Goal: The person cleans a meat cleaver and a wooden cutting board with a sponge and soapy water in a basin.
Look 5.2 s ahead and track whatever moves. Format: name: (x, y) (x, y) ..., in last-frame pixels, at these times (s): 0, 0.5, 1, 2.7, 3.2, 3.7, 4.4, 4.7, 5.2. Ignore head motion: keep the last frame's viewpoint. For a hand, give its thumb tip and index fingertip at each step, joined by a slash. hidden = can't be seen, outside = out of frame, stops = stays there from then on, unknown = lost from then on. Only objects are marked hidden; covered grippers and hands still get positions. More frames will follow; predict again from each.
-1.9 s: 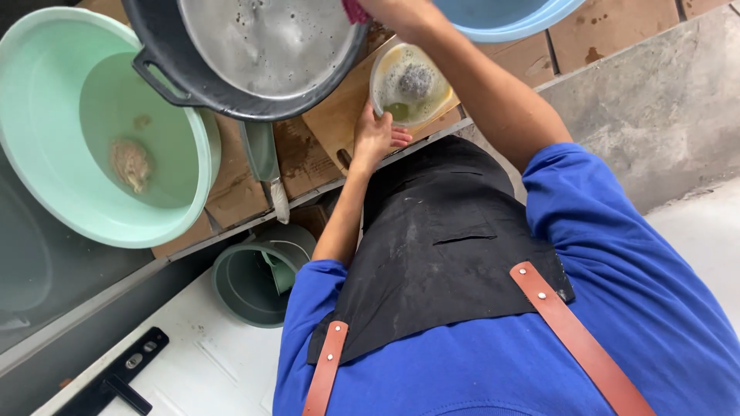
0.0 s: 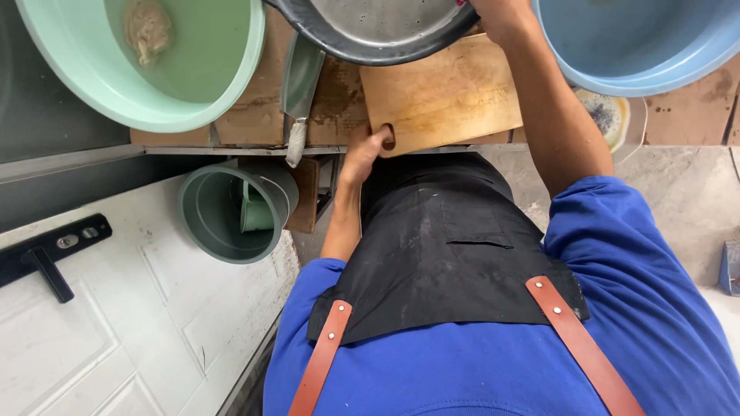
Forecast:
wooden cutting board: (442, 92) (379, 137) outside outside outside outside outside outside outside
left hand: (386, 123)/(390, 133) (319, 167)/(328, 187) (280, 48)/(297, 62) (280, 15)/(308, 42) (276, 21)/(304, 49) (266, 6)/(298, 32) (276, 6)/(306, 32) outside/(305, 18) (343, 28)/(329, 42)

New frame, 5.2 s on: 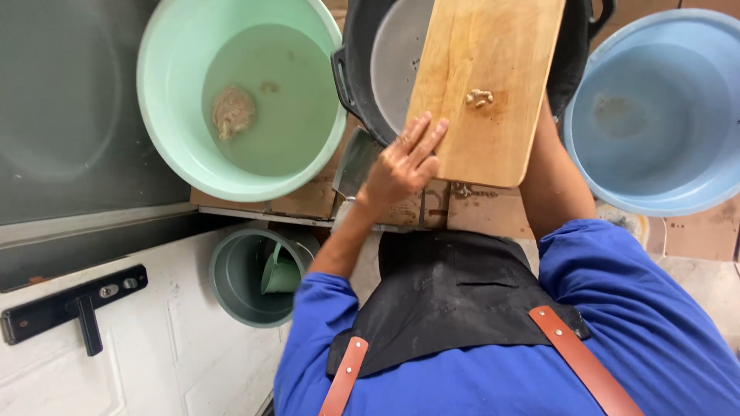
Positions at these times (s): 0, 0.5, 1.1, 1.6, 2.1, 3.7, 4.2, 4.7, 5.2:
wooden cutting board: (486, 81) (456, 83) (423, 75) (420, 86) (416, 96) (390, 79) (362, 64) (364, 70) (381, 68)
magenta sponge cloth: (492, 64) (538, 54) (512, 62) (486, 32) hidden (622, 237) stops
left hand: (433, 155)/(419, 163) (399, 132)/(382, 118) (376, 113)/(367, 95) (383, 130)/(370, 109) (374, 141)/(362, 116) (361, 94)/(350, 71) (329, 92)/(314, 67) (341, 73)/(344, 68) (352, 59)/(359, 62)
right hand: (515, 20)/outside (531, 31)/(520, 31) (487, 62)/(489, 58) (470, 34)/(467, 40) unknown

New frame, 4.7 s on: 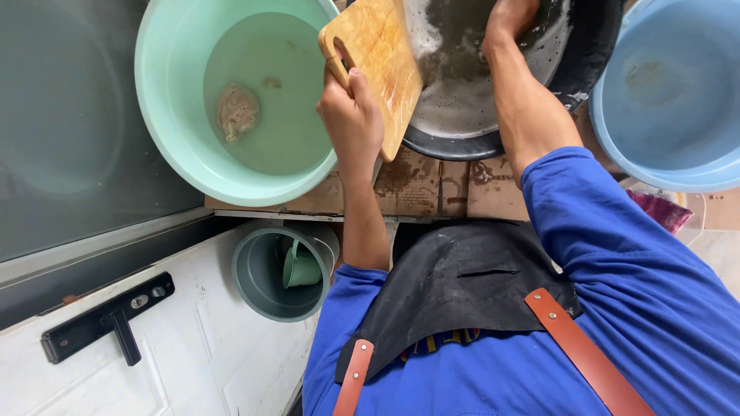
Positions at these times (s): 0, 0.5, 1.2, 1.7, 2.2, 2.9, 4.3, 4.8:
wooden cutting board: (376, 67) (394, 61) (409, 42) (428, 52) (430, 54) (442, 55) (408, 47) (415, 43)
left hand: (352, 73)/(354, 66) (362, 55)/(369, 57) (374, 18)/(367, 16) (390, 19)/(389, 31) (381, 20)/(388, 38) (394, 9)/(403, 10) (377, 99)/(369, 84) (388, 86)/(382, 63)

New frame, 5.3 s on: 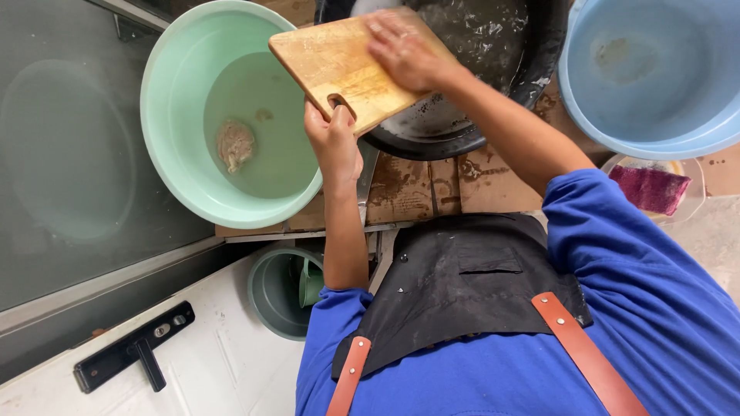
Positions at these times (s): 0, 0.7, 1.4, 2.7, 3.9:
wooden cutting board: (364, 69) (378, 68) (362, 63) (359, 55) (354, 63)
left hand: (345, 107)/(335, 89) (351, 111)/(342, 84) (335, 128)/(319, 91) (340, 123)/(324, 84) (332, 123)/(310, 82)
right hand: (370, 46)/(370, 13) (394, 6)/(373, 26) outside outside/(460, 2) (461, 1)/(463, 9)

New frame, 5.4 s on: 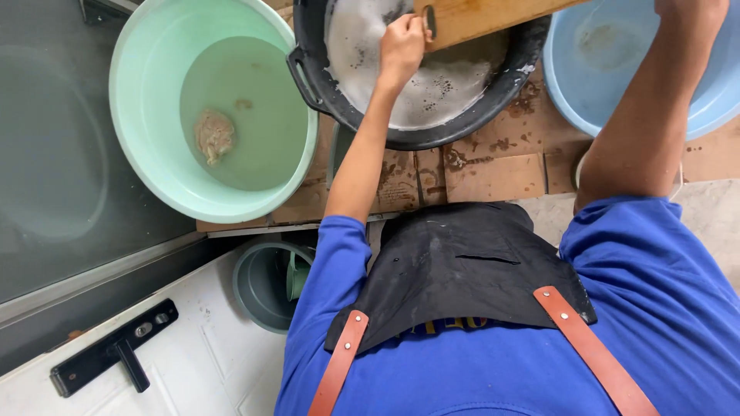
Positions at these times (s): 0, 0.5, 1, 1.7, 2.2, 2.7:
wooden cutting board: (491, 12) outside outside (450, 12) (356, 65) (358, 106)
left hand: (416, 16)/(426, 23) outside outside outside/(332, 22) (275, 35)/(274, 89) (306, 85)/(304, 117)

